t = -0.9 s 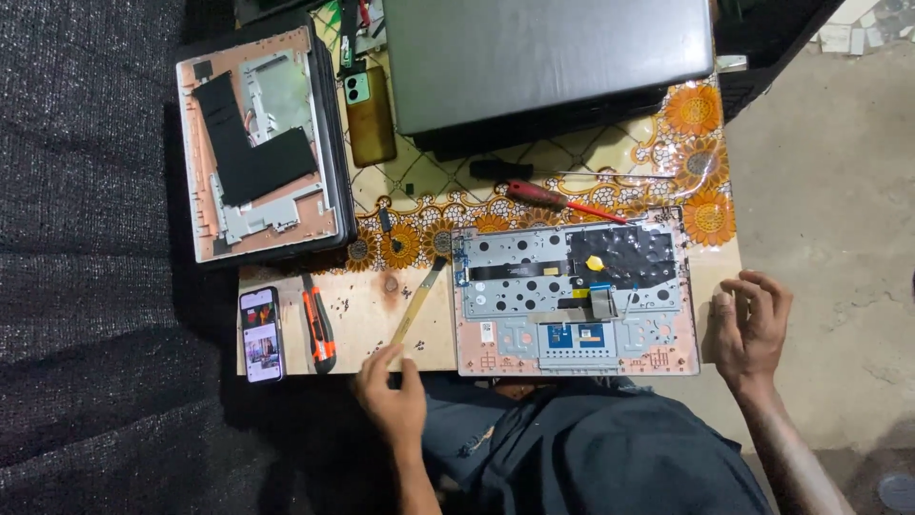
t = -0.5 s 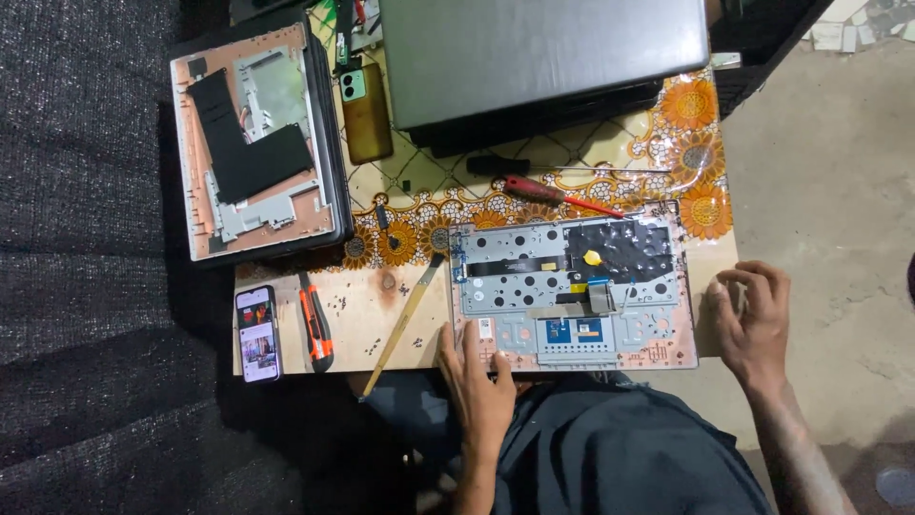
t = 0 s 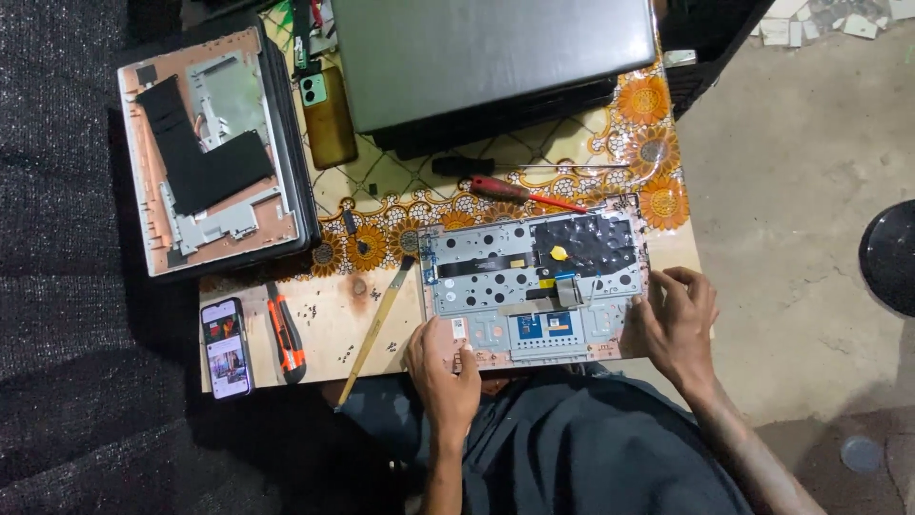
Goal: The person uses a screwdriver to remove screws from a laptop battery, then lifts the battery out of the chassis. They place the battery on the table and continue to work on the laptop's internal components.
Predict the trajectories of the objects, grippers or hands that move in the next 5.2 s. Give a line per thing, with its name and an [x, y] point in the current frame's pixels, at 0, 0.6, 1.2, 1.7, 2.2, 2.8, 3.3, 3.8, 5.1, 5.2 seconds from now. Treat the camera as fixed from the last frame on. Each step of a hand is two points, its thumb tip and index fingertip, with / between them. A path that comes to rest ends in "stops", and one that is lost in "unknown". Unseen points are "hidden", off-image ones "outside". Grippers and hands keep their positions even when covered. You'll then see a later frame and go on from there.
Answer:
pink laptop keyboard chassis: [535, 286] [560, 285] [568, 285] stops
left hand: [463, 348]/[438, 319] [485, 349]/[462, 321] [460, 334]/[457, 312] [453, 334]/[456, 315] [454, 334]/[455, 320] [452, 335]/[455, 320] [454, 334]/[456, 321] [454, 335]/[455, 320] [276, 319]/[264, 312] [314, 318]/[306, 305]
right hand: [639, 299]/[654, 273] [687, 303]/[687, 282] [693, 304]/[694, 284] [696, 303]/[694, 280] [697, 304]/[693, 285] [697, 304]/[695, 284] [698, 304]/[695, 285] [699, 303]/[696, 283] [692, 299]/[699, 276] [686, 292]/[699, 268]

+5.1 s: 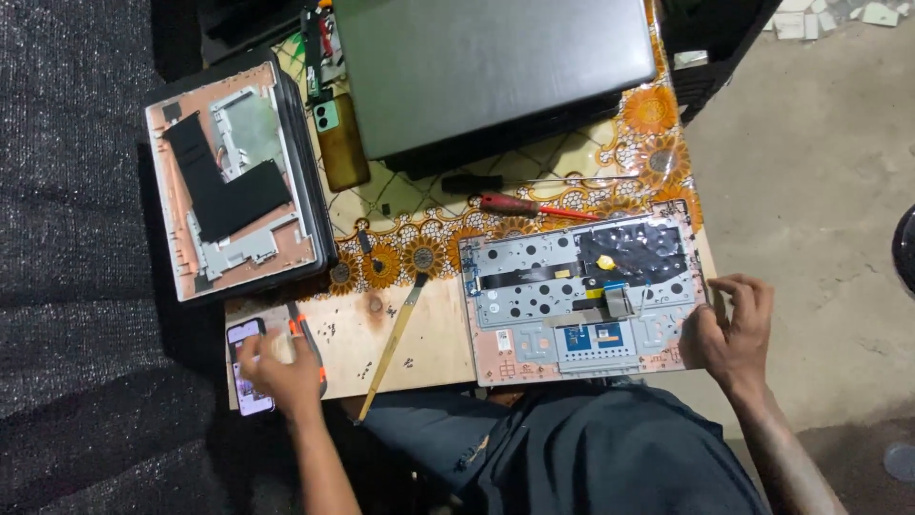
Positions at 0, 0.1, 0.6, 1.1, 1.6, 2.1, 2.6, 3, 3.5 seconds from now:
red-handled screwdriver: [529, 207] [529, 207] [522, 208] [510, 199] [548, 236] [528, 242] [481, 241] stops
left hand: [297, 338]/[286, 331] [332, 336]/[325, 324] [468, 320]/[470, 304] [465, 309]/[467, 300] [468, 312]/[468, 299] [469, 309]/[467, 296] [465, 312]/[461, 294] stops
right hand: [709, 309]/[716, 286] [703, 302]/[715, 278] [537, 233]/[531, 208] [525, 209]/[510, 186] [541, 249]/[588, 176] [528, 250]/[551, 199] [486, 254]/[494, 208] [480, 255]/[478, 211] [483, 253]/[482, 218]

